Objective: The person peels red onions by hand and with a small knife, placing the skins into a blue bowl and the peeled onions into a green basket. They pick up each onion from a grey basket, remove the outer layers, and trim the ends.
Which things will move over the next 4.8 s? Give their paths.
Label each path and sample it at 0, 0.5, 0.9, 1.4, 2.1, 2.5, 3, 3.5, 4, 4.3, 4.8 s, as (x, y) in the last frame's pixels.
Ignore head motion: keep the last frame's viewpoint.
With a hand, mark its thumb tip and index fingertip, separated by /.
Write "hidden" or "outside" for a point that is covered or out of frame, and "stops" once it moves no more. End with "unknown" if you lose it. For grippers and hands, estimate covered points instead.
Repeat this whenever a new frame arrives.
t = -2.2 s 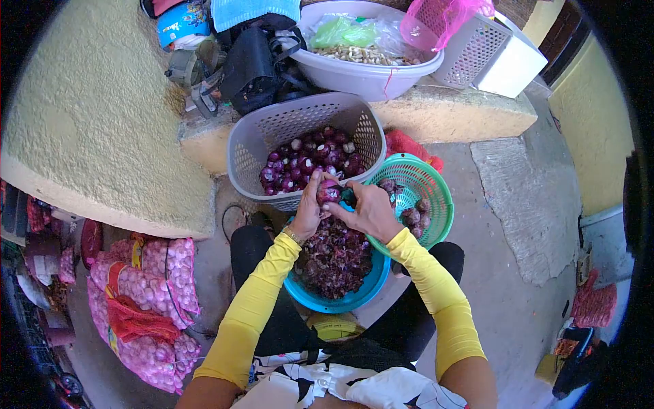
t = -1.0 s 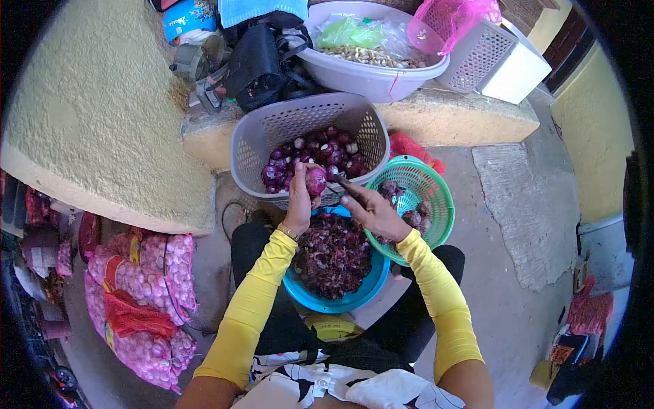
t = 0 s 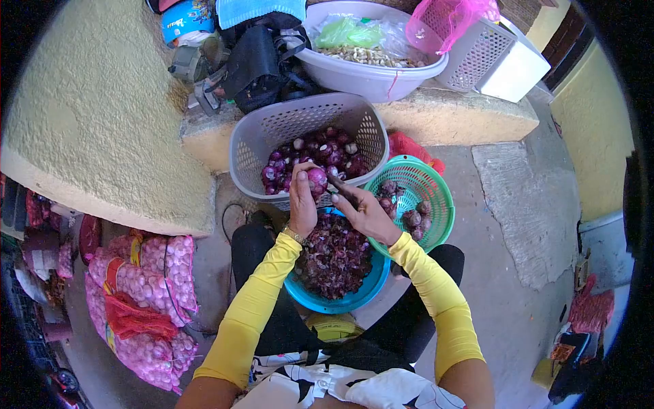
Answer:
red onion: (316, 181) (314, 182) (313, 184) (319, 186) (321, 190) (322, 193) (320, 188) (314, 188) (315, 190) (318, 192) (324, 195)
small green-handled knife: (341, 193) (338, 193) (337, 193) (342, 193) (344, 195) (344, 196) (343, 191) (345, 235) (342, 224) (342, 199) (343, 194)
left hand: (301, 171)/(317, 169) (300, 174)/(312, 167) (299, 175)/(311, 172) (297, 169)/(320, 172) (304, 169)/(325, 177) (317, 172)/(333, 189) (312, 167)/(331, 179) (305, 167)/(323, 179) (305, 167)/(323, 181) (309, 170)/(326, 182) (318, 174)/(332, 186)
right hand: (333, 200)/(329, 183) (332, 203)/(327, 190) (331, 206)/(327, 192) (335, 203)/(330, 180) (335, 206)/(332, 185) (337, 204)/(335, 192) (338, 197)/(333, 185) (341, 246)/(333, 231) (334, 233)/(333, 217) (349, 199)/(351, 201) (342, 203)/(349, 193)

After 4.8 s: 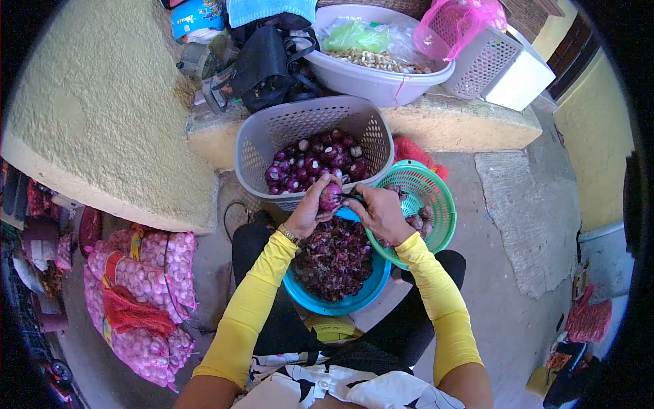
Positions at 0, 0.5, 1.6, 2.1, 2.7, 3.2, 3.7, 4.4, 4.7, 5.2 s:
red onion: (330, 196) (334, 199) (324, 190) (325, 187) (336, 179) stops
small green-handled knife: (348, 196) (351, 199) (350, 231) (347, 213) (361, 185) (363, 187) (362, 189) (355, 187) (355, 181) (354, 189)
left hand: (325, 175)/(338, 187) (329, 177)/(342, 189) (313, 168)/(333, 181) (312, 167)/(335, 177) (324, 176)/(334, 166) (334, 189)/(334, 166) (334, 191)/(334, 164) (333, 190)/(332, 170) (331, 189)/(331, 170) (326, 191)/(324, 165)
right hand: (347, 205)/(354, 196) (342, 204)/(350, 199) (341, 245)/(347, 234) (336, 224)/(346, 212) (363, 189)/(364, 189) (359, 197)/(357, 180) (359, 196)/(358, 190) (356, 195)/(353, 185) (356, 189)/(353, 179) (354, 195)/(352, 186)

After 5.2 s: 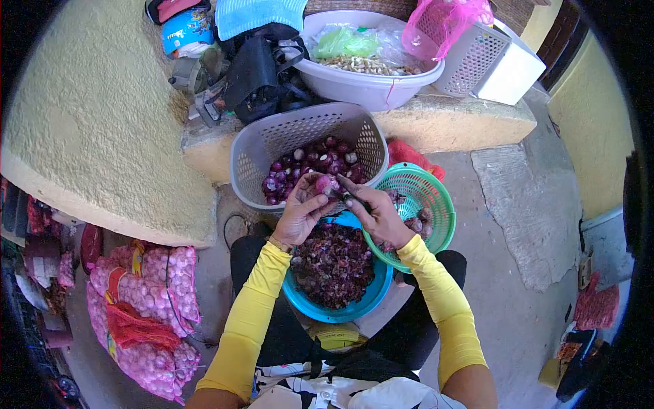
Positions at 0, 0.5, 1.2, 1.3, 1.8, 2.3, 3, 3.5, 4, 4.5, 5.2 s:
right hand: (348, 201)/(346, 192) (350, 201)/(346, 194) (348, 193)/(342, 181) (353, 188)/(344, 182) (350, 200)/(346, 190) (348, 194)/(343, 184) (348, 200)/(343, 187) (348, 200)/(343, 188) (350, 199)/(346, 186) (345, 203)/(342, 191) (348, 195)/(346, 190)

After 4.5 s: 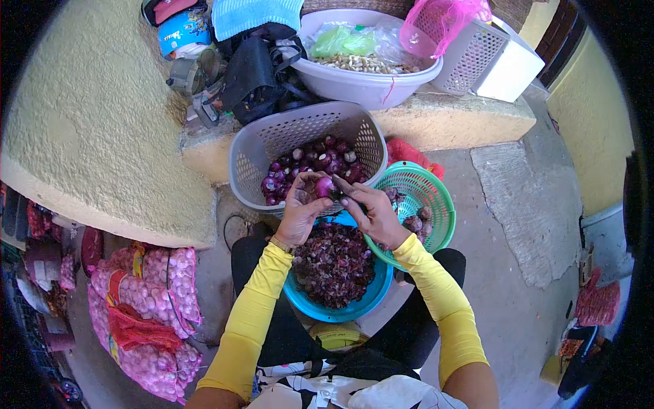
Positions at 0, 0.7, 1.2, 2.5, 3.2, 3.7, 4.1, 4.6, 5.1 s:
red onion: (326, 187) (326, 187) (318, 185) (320, 201) (321, 203) (321, 203) (324, 207) (308, 192) (312, 195)
small green-handled knife: (344, 196) (346, 189) (351, 211) (345, 202) (342, 202) (342, 203) (344, 207) (339, 239) (345, 215)
left hand: (328, 203)/(317, 176) (329, 205)/(317, 175) (307, 183)/(315, 166) (302, 177)/(327, 191) (306, 179)/(330, 192) (308, 180)/(329, 193) (315, 184)/(333, 197) (293, 175)/(314, 183) (296, 176)/(318, 183)
right hand: (344, 203)/(341, 192) (347, 196)/(345, 191) (358, 205)/(350, 209) (333, 215)/(351, 202) (331, 212)/(343, 201) (334, 209)/(339, 208) (334, 214)/(333, 204) (331, 251)/(337, 239) (326, 226)/(337, 214)

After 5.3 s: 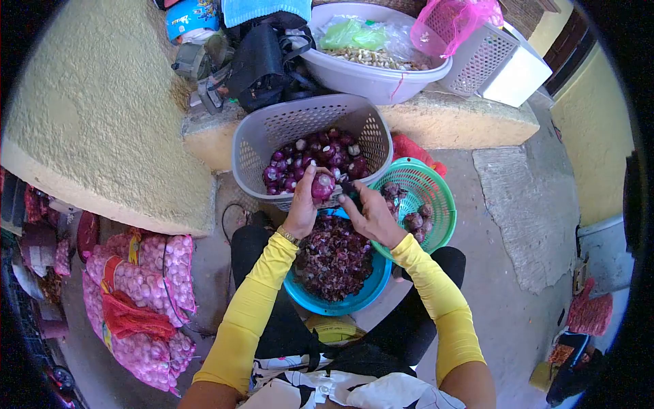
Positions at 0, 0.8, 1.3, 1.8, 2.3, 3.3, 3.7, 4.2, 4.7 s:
small green-handled knife: (349, 192) (345, 185) (344, 186) (345, 190) (346, 198) (351, 188) (350, 190) (348, 209) (346, 224)
left hand: (309, 167)/(329, 175) (313, 167)/(329, 166) (318, 170)/(332, 173) (323, 174)/(333, 176) (324, 173)/(338, 185) (315, 167)/(332, 174) (325, 174)/(338, 184) (304, 164)/(325, 184) (299, 164)/(322, 175)
right hand: (340, 203)/(346, 195) (341, 194)/(349, 189) (340, 196)/(351, 187) (339, 198)/(350, 190) (338, 202)/(345, 201) (343, 195)/(349, 186) (342, 199)/(343, 189) (338, 220)/(338, 206) (338, 238)/(338, 228)

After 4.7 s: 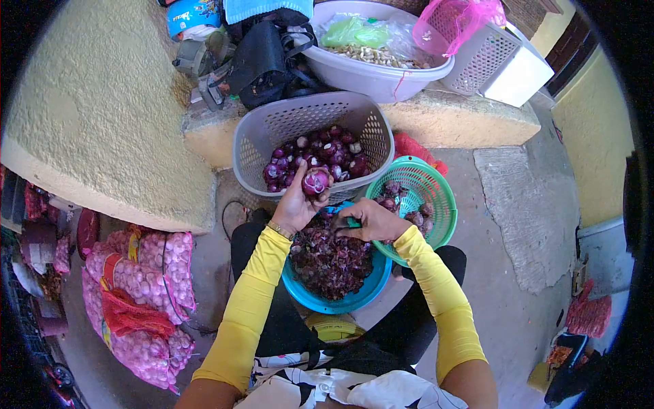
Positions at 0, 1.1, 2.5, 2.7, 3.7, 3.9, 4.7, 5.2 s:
red onion: (316, 181) (334, 205) hidden hidden (332, 198) (326, 172) hidden hidden
small green-handled knife: (347, 222) (358, 259) (358, 255) (359, 252) (361, 235) (360, 237) (409, 198) (427, 200)
left hand: (301, 161)/(324, 173) (343, 220)/(331, 188) unknown
right hand: (339, 236)/(340, 226) (358, 266)/(350, 254) (365, 260)/(355, 250) (362, 268)/(354, 257) (359, 246)/(362, 231) (357, 246)/(358, 232) (403, 206)/(411, 197) (417, 208)/(433, 207)

